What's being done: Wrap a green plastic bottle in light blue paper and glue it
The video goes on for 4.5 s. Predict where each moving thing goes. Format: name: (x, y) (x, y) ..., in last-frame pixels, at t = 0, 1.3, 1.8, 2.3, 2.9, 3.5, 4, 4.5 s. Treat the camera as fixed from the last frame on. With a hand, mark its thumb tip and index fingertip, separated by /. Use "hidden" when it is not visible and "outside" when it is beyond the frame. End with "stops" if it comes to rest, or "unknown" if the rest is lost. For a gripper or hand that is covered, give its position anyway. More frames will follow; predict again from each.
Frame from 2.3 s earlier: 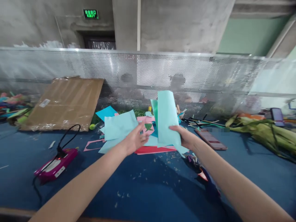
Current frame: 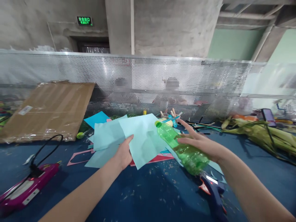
green plastic bottle: (183, 149) (149, 140) (146, 141) (149, 138) (147, 142) (144, 142) (145, 140) (142, 143)
light blue paper sheet: hidden (153, 161) (155, 163) (156, 161) (157, 157) (158, 156) (150, 158) (148, 159)
right hand: (176, 137)/(180, 120) (148, 140)/(156, 121) (146, 143)/(154, 122) (148, 142)/(155, 122) (147, 145)/(151, 132) (164, 132)/(162, 129) (149, 152)/(148, 126) (152, 141)/(145, 128)

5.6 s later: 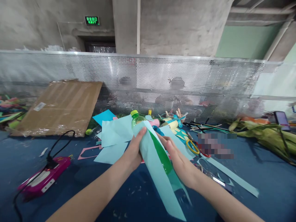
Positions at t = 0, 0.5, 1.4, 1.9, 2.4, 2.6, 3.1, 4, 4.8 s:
green plastic bottle: (152, 147) (153, 148) (145, 147) (142, 144) (144, 145) (146, 145) (159, 153) (144, 164) (136, 149)
light blue paper sheet: (160, 168) (162, 171) (154, 160) (149, 154) (153, 160) (156, 157) (172, 160) (158, 161) (149, 139)
scissors with yellow and red handles: (194, 146) (194, 146) (194, 146) (194, 146) (194, 146) (194, 146) (194, 146) (194, 146) (209, 138)
left hand: (146, 126)/(150, 129) (152, 132)/(154, 133) (144, 129)/(140, 128) (136, 125)/(140, 127) unknown
right hand: (165, 140)/(153, 133) (157, 147)/(151, 135) (148, 159)/(150, 140) (152, 163)/(149, 140) (151, 158)/(150, 140) (154, 155)/(152, 139) (169, 163)/(158, 149) (189, 138)/(192, 141) (196, 139)/(203, 142)

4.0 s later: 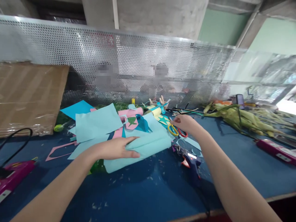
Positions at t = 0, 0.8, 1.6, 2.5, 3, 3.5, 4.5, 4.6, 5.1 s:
green plastic bottle: (123, 155) (114, 142) (119, 136) (123, 140) (124, 139) (125, 139) (124, 140) (124, 140) (119, 141)
light blue paper sheet: (138, 150) (129, 130) (134, 127) (134, 133) (136, 133) (137, 132) (141, 133) stops
scissors with yellow and red handles: (175, 129) (184, 122) (175, 166) (173, 165) (165, 167) (168, 165) (163, 163) (164, 163) (166, 161)
left hand: (142, 155)/(139, 137) (133, 133)/(127, 121) (135, 136)/(128, 120) (138, 143)/(133, 125) (139, 143)/(133, 124) (140, 144)/(134, 124) (141, 146)/(135, 124) (142, 146)/(135, 124) (139, 145)/(135, 122)
right hand: (169, 124)/(172, 127) (175, 124)/(180, 127) (177, 159)/(171, 179) (170, 166)/(172, 177) (159, 167)/(169, 173) (162, 165)/(171, 172) (161, 164)/(171, 170) (162, 163)/(173, 170) (164, 163)/(167, 169)

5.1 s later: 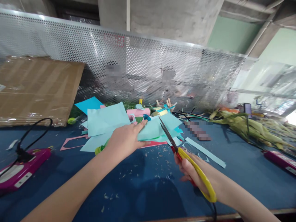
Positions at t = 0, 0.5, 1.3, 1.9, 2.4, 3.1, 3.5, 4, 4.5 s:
light blue paper sheet: (151, 131) (152, 131) (152, 131) (150, 130) (150, 132) (150, 132) (150, 132) (144, 126) (145, 123)
scissors with yellow and red handles: (184, 157) (184, 157) (185, 156) (189, 159) (187, 158) (186, 159) (186, 159) (199, 174) (189, 162)
left hand: (149, 142)/(146, 120) (144, 143)/(149, 120) (142, 140)/(150, 120) (141, 135)/(152, 122) (141, 136)/(157, 126) (142, 135)/(156, 125) (142, 136)/(154, 125) (144, 136)/(141, 118) (144, 133)/(139, 115)

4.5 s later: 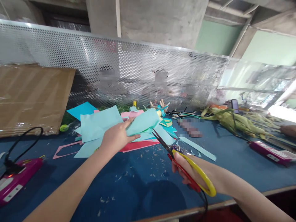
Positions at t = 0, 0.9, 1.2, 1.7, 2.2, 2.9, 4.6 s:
green plastic bottle: (124, 134) (124, 136) (124, 136) (125, 137) (126, 136) (132, 132) (130, 136)
light blue paper sheet: (138, 125) (140, 126) (139, 125) (140, 127) (137, 126) (138, 127) (131, 135)
scissors with yellow and red handles: (180, 159) (172, 154) (172, 152) (171, 151) (173, 150) (175, 149) hidden
light blue paper offcut strip: hidden hidden hidden hidden (148, 108) (148, 105) (160, 117)
left hand: (138, 135)/(133, 118) (139, 136)/(135, 119) (138, 134)/(132, 117) (141, 135)/(134, 119) (141, 134)/(133, 118) (144, 136)/(137, 119) (136, 138)/(137, 125)
right hand: (171, 154)/(175, 172) (160, 145)/(169, 164) (159, 147)/(168, 160) (160, 144)/(169, 160) (163, 148)/(173, 159) (163, 147)/(171, 156) unknown

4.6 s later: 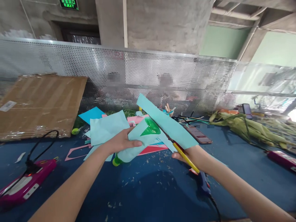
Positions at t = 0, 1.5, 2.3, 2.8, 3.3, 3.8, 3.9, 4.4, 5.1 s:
green plastic bottle: (137, 141) (128, 142) (133, 153) (136, 164) (139, 167) (139, 166) (139, 166) (139, 165) (141, 163)
light blue paper sheet: (138, 139) (131, 135) (140, 147) (144, 162) (147, 166) (146, 166) (146, 165) (146, 164) (147, 163)
light blue paper offcut strip: (166, 122) hidden hidden (163, 136) stops
left hand: (143, 143)/(144, 130) (135, 125)/(136, 128) (153, 147)/(148, 135) (157, 168)/(149, 147) (157, 175)/(155, 160) (153, 175)/(153, 155) (151, 174)/(149, 160) (138, 164)/(132, 166) (136, 158)/(133, 161)

